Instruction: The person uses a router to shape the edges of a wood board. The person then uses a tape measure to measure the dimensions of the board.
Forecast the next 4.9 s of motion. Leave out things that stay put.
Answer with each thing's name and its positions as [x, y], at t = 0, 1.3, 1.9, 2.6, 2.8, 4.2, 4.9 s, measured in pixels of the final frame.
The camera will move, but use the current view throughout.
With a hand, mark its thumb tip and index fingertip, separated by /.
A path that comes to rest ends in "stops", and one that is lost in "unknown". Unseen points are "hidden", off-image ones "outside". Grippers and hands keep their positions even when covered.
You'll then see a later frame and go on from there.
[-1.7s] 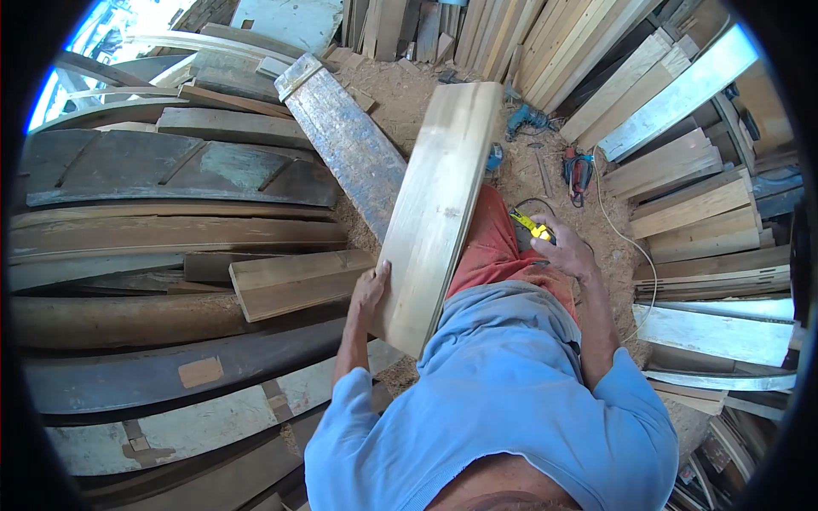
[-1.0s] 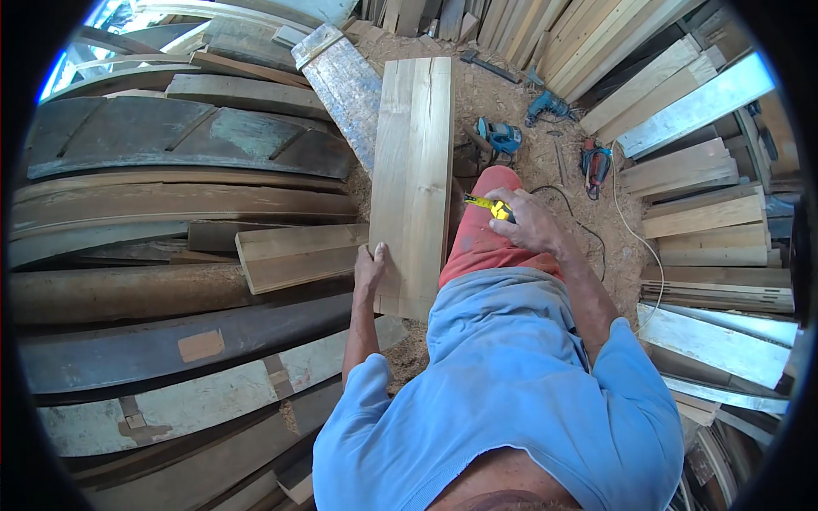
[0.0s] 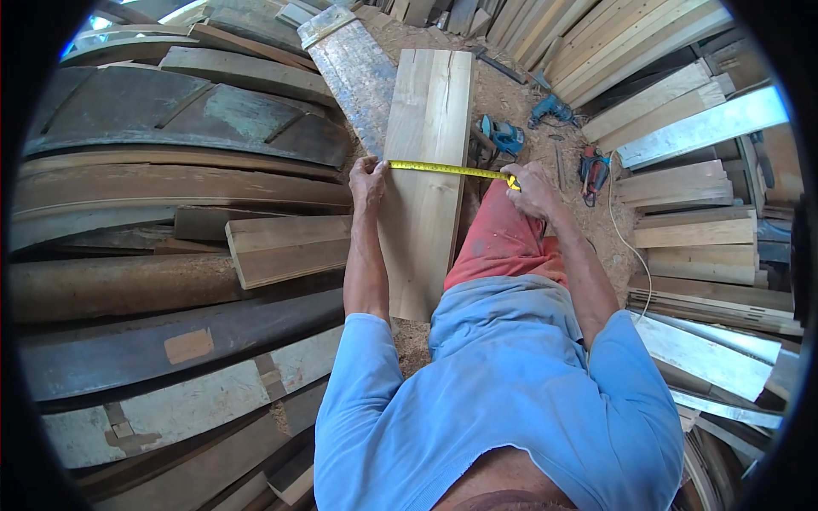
pale wooden board: [426, 176] [421, 178] [407, 164] [409, 173] [402, 172] [391, 120] [389, 131]
yellow tape measure: [514, 181] [477, 183] [446, 157] [434, 160] [428, 176] [424, 178] [464, 209]
left hand: [385, 163]/[376, 160] [373, 250]/[375, 264] [375, 244]/[400, 250] [400, 259]/[425, 240] [395, 259]/[433, 247] [414, 209]/[374, 165] [435, 261]/[400, 222]
right hand: [513, 192]/[507, 170] [470, 163]/[474, 165] [430, 152]/[430, 138] [410, 161]/[420, 141] [405, 180]/[413, 156] [406, 180]/[413, 160] [444, 195]/[444, 183]

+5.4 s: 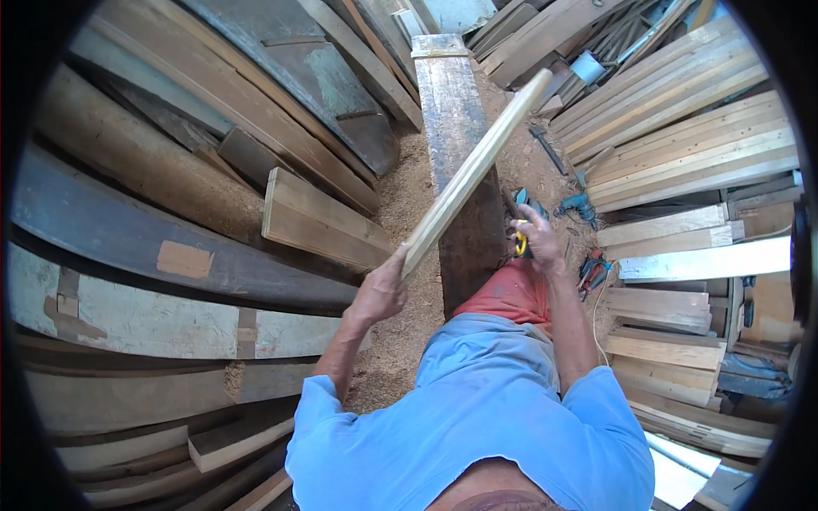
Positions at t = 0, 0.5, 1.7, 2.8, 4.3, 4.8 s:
pale wooden board: [473, 172] [475, 187] [473, 169] [454, 163] [464, 160] [467, 165]
left hand: [400, 286]/[403, 242] [364, 281]/[384, 240] [372, 278]/[382, 234] [418, 263]/[415, 234] [449, 257]/[433, 215] [445, 272]/[436, 233]
right hand: [516, 222]/[519, 207] [532, 207]/[529, 200] [536, 226]/[529, 223] [542, 226]/[534, 223] stops

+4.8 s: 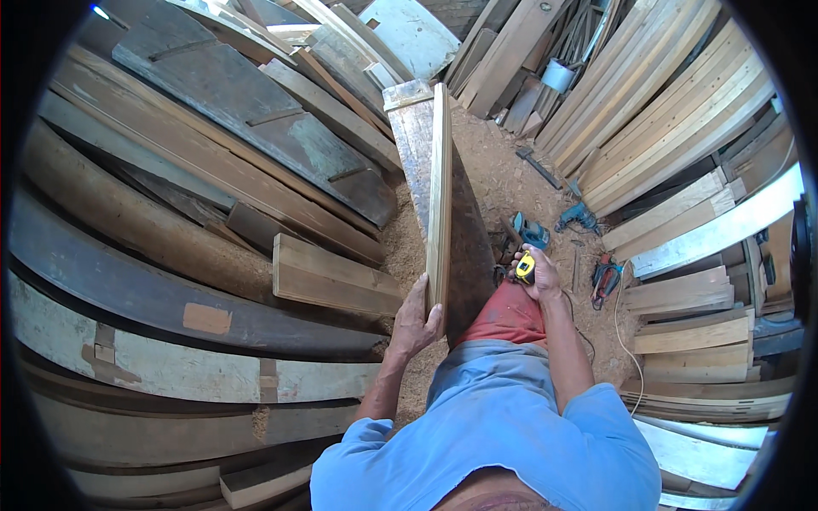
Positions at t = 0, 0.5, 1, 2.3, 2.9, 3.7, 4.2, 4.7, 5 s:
pale wooden board: [440, 204] [440, 213] [440, 213] [439, 188] [413, 173] [435, 180] [439, 188] [438, 180] [418, 171]
yellow tape measure: [525, 267] [503, 309] [520, 320] [526, 303] [536, 305] [554, 296] [558, 231] [543, 241] [483, 256]
left hand: [437, 306]/[423, 272] [486, 311]/[487, 304] [427, 292]/[423, 282] [353, 281]/[365, 252] [360, 198]/[357, 181] [413, 179]/[412, 160] [447, 200]/[415, 172] [473, 179]/[420, 172] [436, 177]/[401, 155]
right hand: [532, 246]/[525, 247] [501, 311]/[501, 268] [515, 331]/[509, 311] [518, 309]/[521, 282] [530, 311]/[533, 289] [547, 293]/[556, 273] [545, 233]/[565, 203] [525, 241]/[527, 227] [466, 260]/[483, 254]

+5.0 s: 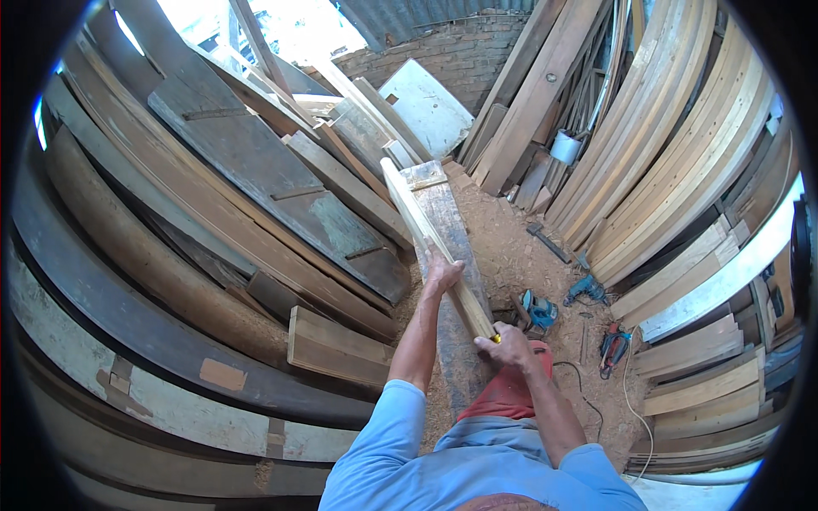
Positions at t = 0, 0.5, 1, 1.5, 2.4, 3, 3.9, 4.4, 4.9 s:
pale wooden board: [438, 255] [447, 271] [448, 271] [440, 275] [441, 273] [442, 268] [429, 275] [432, 275] [448, 278]
yellow tape measure: [495, 339] [469, 382] [476, 384] [475, 382] [485, 354] [492, 356] [481, 361] [477, 362] [498, 344]
left hand: [456, 262]/[424, 239] [463, 300]/[436, 261] [461, 302]/[431, 279] [454, 322]/[429, 288] [440, 333]/[435, 309] [437, 344]/[433, 324] [438, 352]/[415, 315] [444, 351]/[419, 313] [453, 346]/[433, 308]
right hand: [478, 342]/[495, 336] [448, 389]/[472, 376] [452, 389]/[476, 376] [460, 389]/[475, 360] [473, 351]/[488, 330] [449, 351]/[460, 327] [435, 369]/[447, 348] [476, 371]/[479, 347] [488, 354]/[493, 333]

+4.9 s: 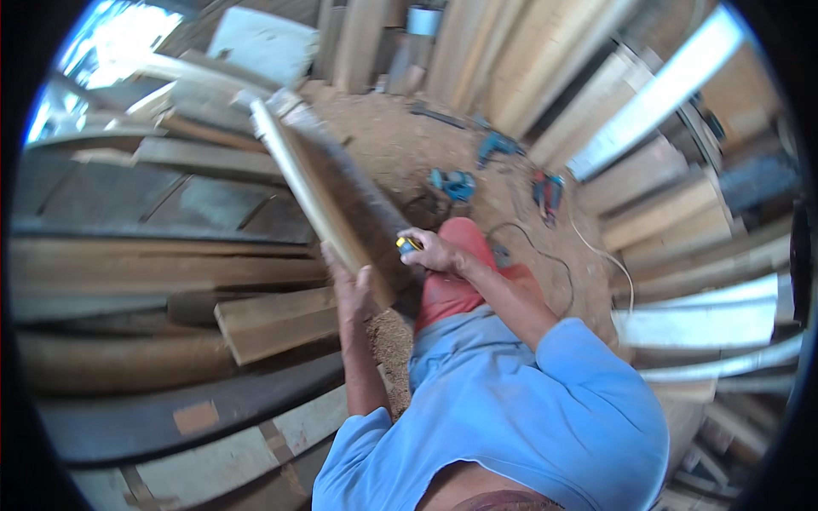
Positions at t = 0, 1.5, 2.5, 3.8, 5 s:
pale wooden board: [322, 204] [309, 207] [372, 277] [392, 220] [338, 193]
yellow tape measure: [408, 245] [543, 240] [539, 250] stops
left hand: [363, 269]/[322, 242] [324, 255]/[293, 245] [354, 329]/[345, 309] [502, 417]/[478, 423] [392, 240]/[353, 237]
right hand: [404, 259]/[399, 235] [542, 250]/[540, 252] [453, 174]/[420, 148] [472, 254]/[471, 256] [487, 234]/[489, 239]

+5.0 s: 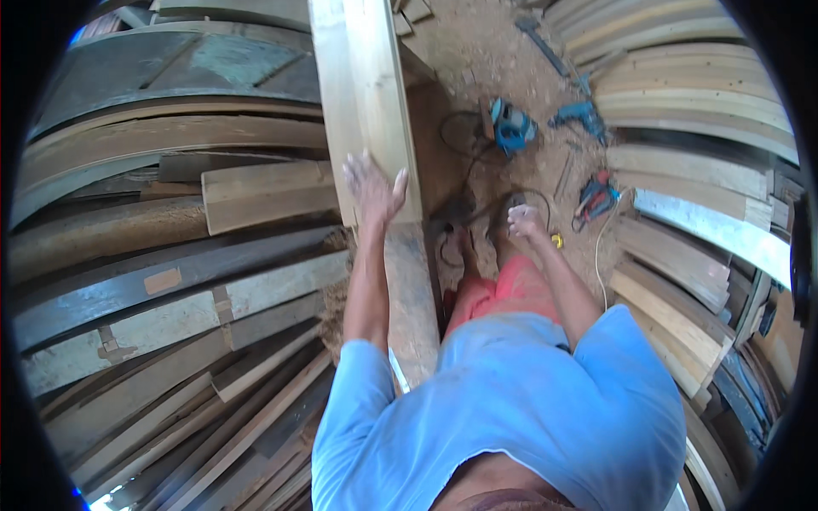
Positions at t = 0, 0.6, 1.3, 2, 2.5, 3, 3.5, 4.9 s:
pale wooden board: [364, 102] [373, 90] [373, 90] [373, 90] [373, 90] [374, 110] [383, 121] [385, 130]
blue electric router: [511, 126] [511, 126] [511, 126] [518, 128] [520, 132] [521, 223] [466, 218] [406, 93]
left hand: [402, 172]/[364, 150] [404, 143]/[375, 117] [399, 146]/[369, 120] [409, 141]/[372, 106] [397, 139]/[375, 108] [359, 186]/[342, 189] [361, 175]/[352, 176] [362, 174]/[355, 169]
right hand: [509, 211]/[508, 216] [535, 220]/[536, 226] [536, 192]/[536, 198] [526, 147]/[520, 149] [532, 154]/[537, 144] [530, 278]/[539, 241] [487, 275]/[496, 245] [410, 145]/[414, 122]

